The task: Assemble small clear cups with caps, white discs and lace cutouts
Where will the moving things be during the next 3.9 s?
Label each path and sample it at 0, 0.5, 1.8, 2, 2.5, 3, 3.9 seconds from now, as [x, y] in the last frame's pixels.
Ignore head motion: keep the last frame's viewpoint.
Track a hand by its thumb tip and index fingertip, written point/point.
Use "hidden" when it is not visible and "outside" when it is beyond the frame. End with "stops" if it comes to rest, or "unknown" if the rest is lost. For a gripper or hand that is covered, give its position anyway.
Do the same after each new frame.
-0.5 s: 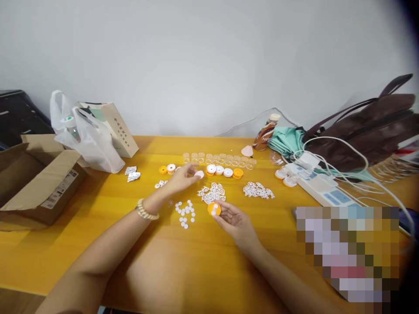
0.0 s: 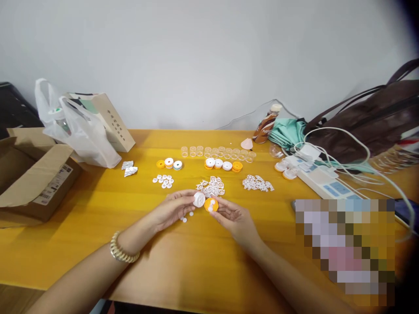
orange round cap: [211, 205] [210, 206] [210, 212] [211, 211] [210, 212] [210, 212] [209, 216]
white round disc base: [199, 200] [202, 202] [204, 212] [205, 211] [203, 211] [203, 211] [203, 215]
left hand: [197, 198]/[202, 193] [200, 207]/[205, 194] [202, 216]/[210, 203] [202, 215]/[210, 201] [202, 217]/[208, 205] [200, 218]/[208, 202] [201, 220]/[206, 212]
right hand: [211, 214]/[209, 196] [210, 214]/[208, 196] [207, 218]/[205, 205] [207, 219]/[205, 203] [206, 219]/[202, 204] [206, 220]/[202, 204] [207, 222]/[201, 209]

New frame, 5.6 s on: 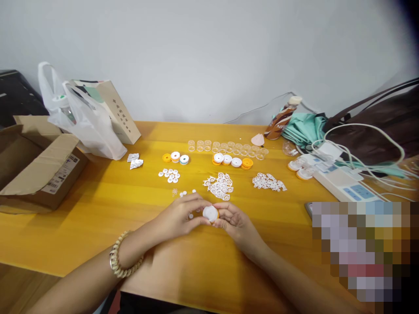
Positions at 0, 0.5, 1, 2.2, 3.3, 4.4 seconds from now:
orange round cap: [215, 215] [216, 206] [215, 215] [213, 224] [214, 219] [218, 205]
white round disc base: [210, 214] [201, 231] [202, 235] stops
left hand: [209, 221]/[214, 208] [201, 235]/[206, 230] [208, 214]/[215, 211] [208, 224]/[211, 225] [210, 215]/[214, 211] [204, 247]/[209, 236]
right hand: [213, 221]/[213, 209] [219, 212]/[217, 200] [215, 219]/[212, 209] [214, 224]/[216, 213] [215, 220]/[219, 210] [218, 213]/[217, 198]

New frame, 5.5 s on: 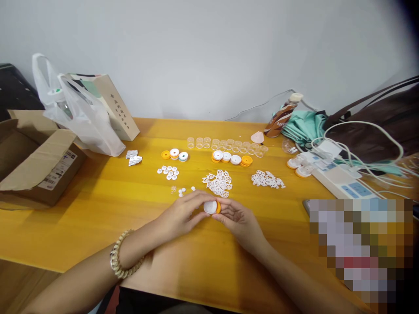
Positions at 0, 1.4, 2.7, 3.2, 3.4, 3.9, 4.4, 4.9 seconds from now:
white round disc base: [210, 207] [210, 215] [212, 210] [213, 213] [213, 214] [213, 214] [213, 225] [213, 223]
left hand: [208, 214]/[219, 200] [206, 218]/[219, 214] [212, 221]/[217, 197] [213, 224]/[220, 201] [213, 225]/[220, 201] [213, 226]/[221, 204] [211, 232]/[220, 218] [208, 232]/[222, 215]
right hand: [213, 216]/[212, 201] [212, 220]/[215, 212] [216, 215]/[213, 207] [218, 220]/[220, 208] [217, 222]/[219, 210] [218, 222]/[220, 209] [227, 204]/[231, 206] [261, 174]/[262, 173]

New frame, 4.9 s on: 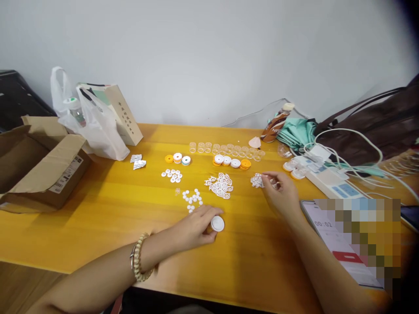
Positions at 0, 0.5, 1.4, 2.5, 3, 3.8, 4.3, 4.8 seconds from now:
white lace cutout: hidden [259, 181] [239, 187] [227, 195] [226, 196] [224, 205] [224, 201] [224, 200]
white lace cutout: hidden hidden [211, 182] [214, 187] [216, 191] [220, 202] [221, 199] [221, 197]
left hand: [213, 231]/[226, 215] [216, 236]/[226, 214] [207, 185]/[211, 181] [213, 189]/[215, 181] [218, 196]/[221, 186] [227, 214]/[225, 201] [226, 208]/[226, 196] [223, 200]/[222, 199]
right hand: [260, 177]/[261, 176] [260, 182]/[258, 178] [239, 189]/[236, 184] [232, 195]/[231, 191] [231, 199]/[228, 192] [227, 207]/[227, 203] [228, 202]/[228, 200] [227, 201]/[228, 200]

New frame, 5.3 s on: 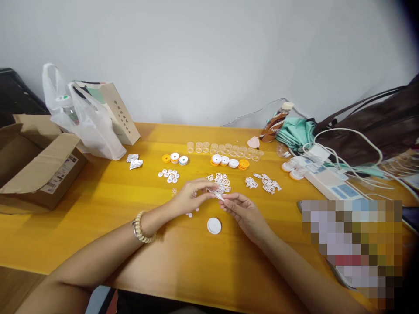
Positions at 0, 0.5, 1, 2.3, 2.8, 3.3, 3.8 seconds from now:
white lace cutout: [210, 177] [211, 177] [210, 174] [217, 196] stops
left hand: [213, 192]/[218, 186] [215, 180]/[215, 175] [211, 178]/[210, 174] [217, 199]/[225, 192] [217, 201]/[223, 193] stops

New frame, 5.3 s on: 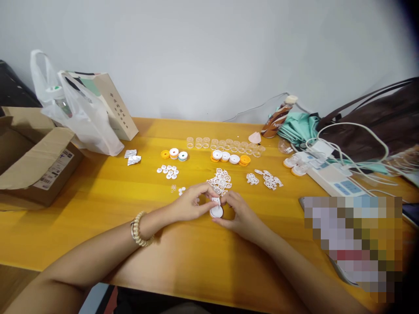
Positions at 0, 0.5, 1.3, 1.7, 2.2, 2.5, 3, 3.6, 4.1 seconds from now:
white round disc base: [217, 211] [218, 212] [220, 208] [219, 204] [220, 203] [220, 205] [219, 208] [220, 209] [219, 212]
small clear cup: [191, 143] [191, 143] [191, 143] [191, 143] [192, 137] [210, 188] [217, 202] [217, 203] [218, 206]
left hand: [218, 203]/[219, 200] [219, 210]/[220, 211] [218, 206]/[224, 204] [191, 142]/[191, 140] [194, 139]/[190, 131] [210, 188]/[207, 177] [217, 202]/[217, 189] [216, 202]/[213, 194] [215, 203]/[218, 194]
right hand: [215, 217]/[220, 210] [215, 216]/[218, 210] [215, 214]/[215, 206] [218, 211]/[216, 198] [219, 209]/[217, 202] [218, 211]/[214, 202] [216, 214]/[213, 208] [215, 215]/[215, 208] [219, 217]/[215, 211]

